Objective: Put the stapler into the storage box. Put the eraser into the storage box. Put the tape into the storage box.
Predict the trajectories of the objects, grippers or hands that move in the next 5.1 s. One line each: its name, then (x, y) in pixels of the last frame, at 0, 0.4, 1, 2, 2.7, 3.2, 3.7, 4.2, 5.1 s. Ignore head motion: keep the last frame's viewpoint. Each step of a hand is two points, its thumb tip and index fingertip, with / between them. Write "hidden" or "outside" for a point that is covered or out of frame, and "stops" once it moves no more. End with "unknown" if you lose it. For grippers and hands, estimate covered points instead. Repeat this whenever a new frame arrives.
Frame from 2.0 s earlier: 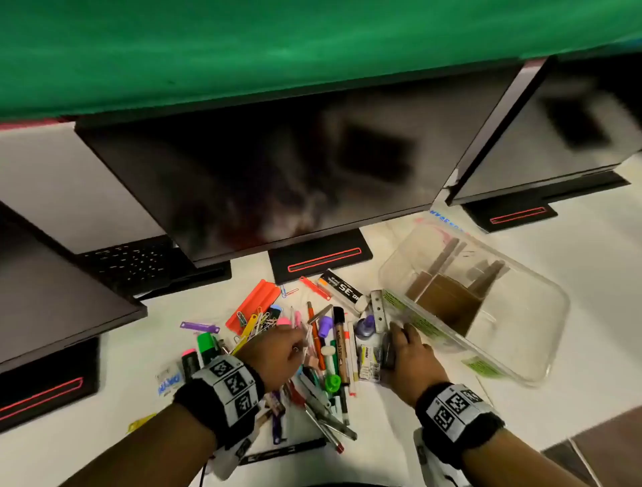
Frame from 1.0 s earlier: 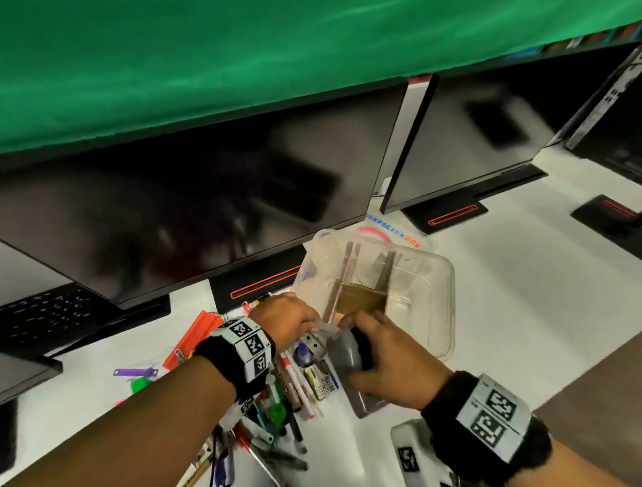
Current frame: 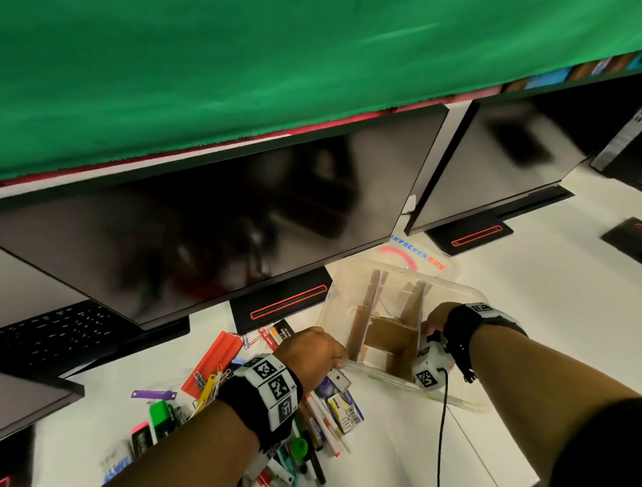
red-orange stapler: (213, 362) (213, 362) (228, 345) (258, 328) (418, 300) (451, 317) (440, 318) (455, 333) (455, 333)
black and white No. 35 staple box: (284, 329) (284, 329) (284, 329) (284, 329) (284, 329) (284, 329) (293, 347) (299, 359) (257, 334)
left hand: (339, 360)/(345, 358) (341, 344)/(344, 345) (234, 348)/(222, 340) (267, 339)/(255, 302) (349, 352)/(351, 308) (337, 364)/(344, 361) (319, 326)/(324, 324) (281, 350)/(301, 328) (248, 342)/(255, 310)
right hand: (429, 335)/(431, 338) (424, 317)/(428, 323) (337, 368)/(331, 348) (336, 369)/(326, 348) (434, 279)/(430, 268) (450, 322)/(451, 291) (443, 320)/(446, 286) (356, 383)/(352, 366) (353, 360)/(351, 341)

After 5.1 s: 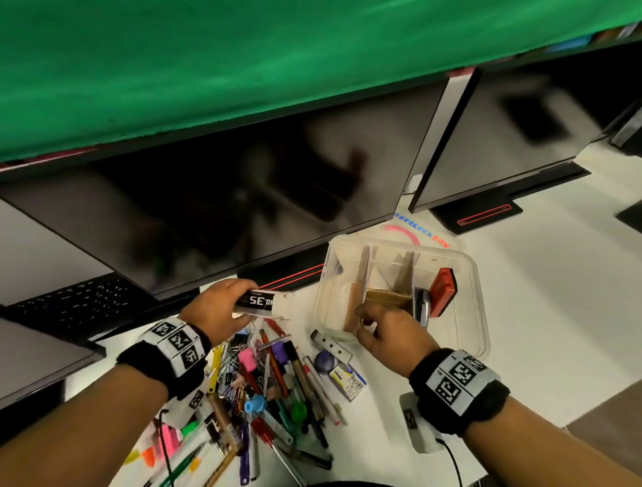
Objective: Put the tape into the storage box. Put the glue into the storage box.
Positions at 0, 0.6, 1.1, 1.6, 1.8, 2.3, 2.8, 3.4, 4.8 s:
black and white No. 35 staple box: (261, 302) (389, 266) (440, 323) (439, 315) (438, 315) (439, 325) (444, 314) stops
white and blue stapler with holes: (332, 346) (332, 346) (332, 346) (332, 346) (332, 346) (332, 346) (331, 347) (326, 346) (356, 355)
left hand: (254, 311)/(260, 282) (329, 316)/(339, 282) (329, 327)/(338, 326) (330, 328)/(339, 326) (328, 327)/(338, 327) (322, 320)/(326, 300) (319, 319)/(326, 309) (322, 327)/(326, 323) (323, 327)/(327, 321)
right hand: (352, 328)/(351, 311) (401, 276)/(397, 239) (451, 309)/(443, 300) (449, 295)/(444, 283) (452, 288)/(448, 278) (434, 308)/(436, 281) (360, 375)/(351, 365) (344, 366)/(341, 343) (362, 374)/(370, 372)

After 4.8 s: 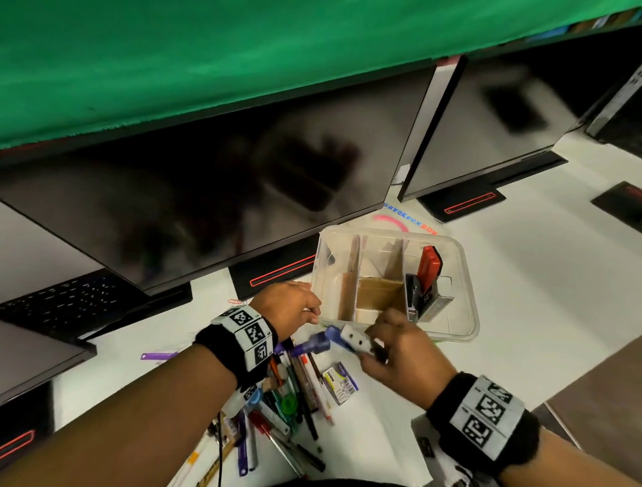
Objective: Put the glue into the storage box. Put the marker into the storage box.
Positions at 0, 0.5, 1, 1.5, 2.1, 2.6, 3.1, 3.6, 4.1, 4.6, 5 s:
white and blue stapler with holes: (353, 339) (416, 270) (414, 282) (411, 293) stops
white glue bottle with orange cap: hidden hidden hidden hidden hidden (128, 420) (139, 427) (132, 421) (200, 355) (321, 301) (427, 293)
left hand: (319, 315)/(322, 310) (319, 315)/(322, 309) (318, 313)/(322, 308) (319, 316)/(321, 310) (222, 359)/(242, 353) (194, 424)/(219, 393) (149, 416)/(133, 392) (147, 426)/(122, 410) (214, 357)/(203, 347) (308, 317)/(303, 301) (334, 317)/(343, 315)
right hand: (360, 357)/(367, 356) (417, 262)/(425, 266) unknown

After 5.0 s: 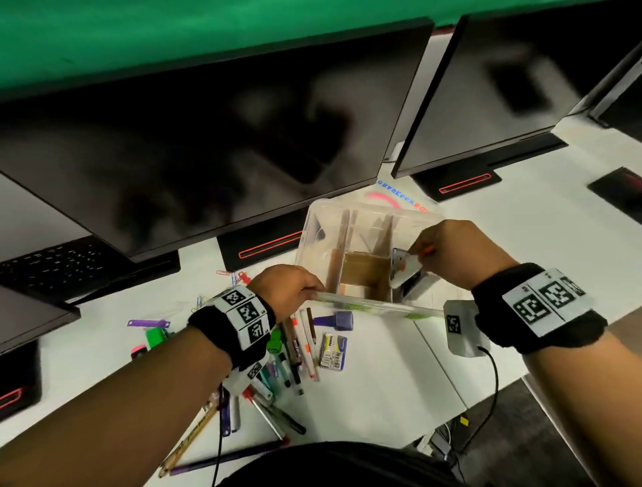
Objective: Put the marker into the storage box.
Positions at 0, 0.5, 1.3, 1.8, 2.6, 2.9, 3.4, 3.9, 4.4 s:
white glue bottle with orange cap: (411, 265) (420, 282) (431, 303) stops
small purple bottle: (337, 320) (337, 320) (320, 318) hidden hidden hidden (402, 301) stops
left hand: (319, 288)/(328, 286) (317, 292)/(325, 289) (319, 295)/(326, 291) (317, 294)/(325, 291) (317, 296)/(324, 292) (317, 294)/(323, 291) (318, 294)/(325, 291) (317, 295)/(325, 290) (315, 295)/(311, 238)
right hand: (427, 253)/(408, 254) (422, 282)/(418, 283) (331, 331)/(327, 328) (329, 325)/(325, 325) (396, 284)/(398, 289) (394, 285)/(394, 287) (334, 336)/(337, 332) (328, 371)/(325, 336) (342, 371)/(335, 342)

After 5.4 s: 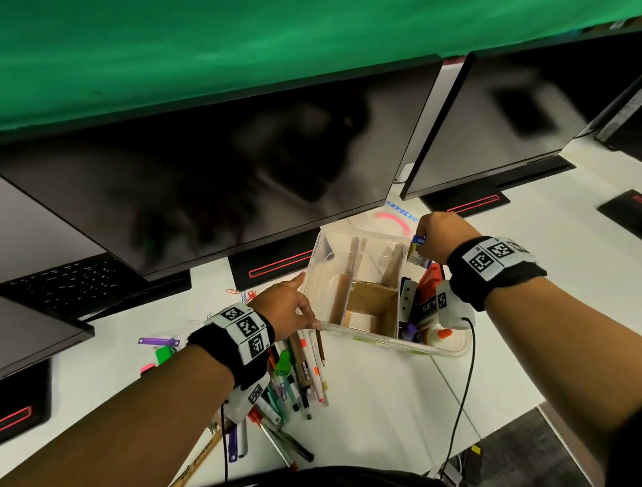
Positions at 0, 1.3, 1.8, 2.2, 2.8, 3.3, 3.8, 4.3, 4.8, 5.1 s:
eraser in blue and yellow wrapper: (417, 249) (414, 266) stops
left hand: (320, 324)/(316, 323) (230, 343)/(247, 333) (151, 413)/(168, 391) (134, 421)/(138, 394) (201, 397)/(210, 365) (211, 398)/(217, 359) outside outside (205, 374)/(205, 380) (222, 380)/(207, 388)
right hand: (423, 245)/(421, 237) (295, 363)/(289, 361) (287, 367)/(271, 358) (297, 356)/(279, 342) (275, 386)/(269, 348) (313, 385)/(306, 347) (299, 447)/(292, 420) (290, 426)/(276, 415) (298, 364)/(308, 331) (306, 360)/(306, 330)

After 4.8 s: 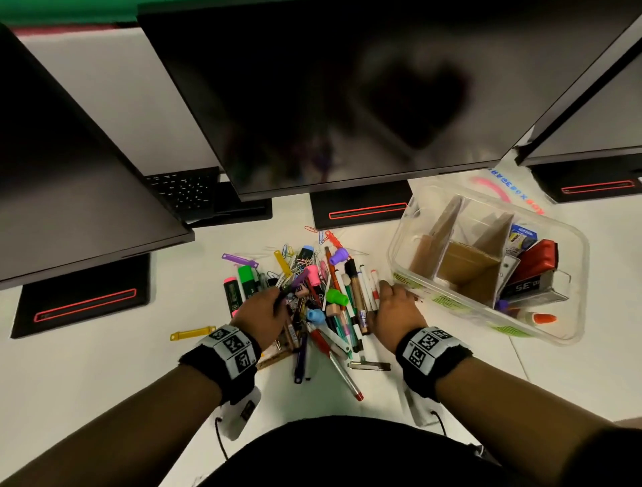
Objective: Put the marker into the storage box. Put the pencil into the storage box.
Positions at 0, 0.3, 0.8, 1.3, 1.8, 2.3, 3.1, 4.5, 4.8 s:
bunch of white pens and brown marker: (365, 294) (361, 299) (365, 296) (363, 289) (360, 291) (404, 234) hidden hidden hidden
bunch of highlighters and purple pen: (243, 285) (243, 285) (243, 285) (241, 284) (247, 281) (244, 281) (262, 257) (435, 212) (432, 237)
left hand: (284, 297)/(283, 303) (296, 307)/(282, 311) (279, 310)/(273, 310) (257, 298)/(226, 287) (255, 304)/(238, 295) (247, 307)/(233, 299) (270, 284)/(262, 282) (433, 234)/(408, 216) (408, 239)/(402, 225)
right hand: (369, 311)/(382, 283) (376, 309)/(379, 282) (385, 307)/(380, 286) (365, 298)/(373, 290) (360, 312)/(372, 297) (389, 218)/(390, 218) (409, 223)/(411, 222) (429, 307)/(398, 281) (426, 305)/(395, 279)

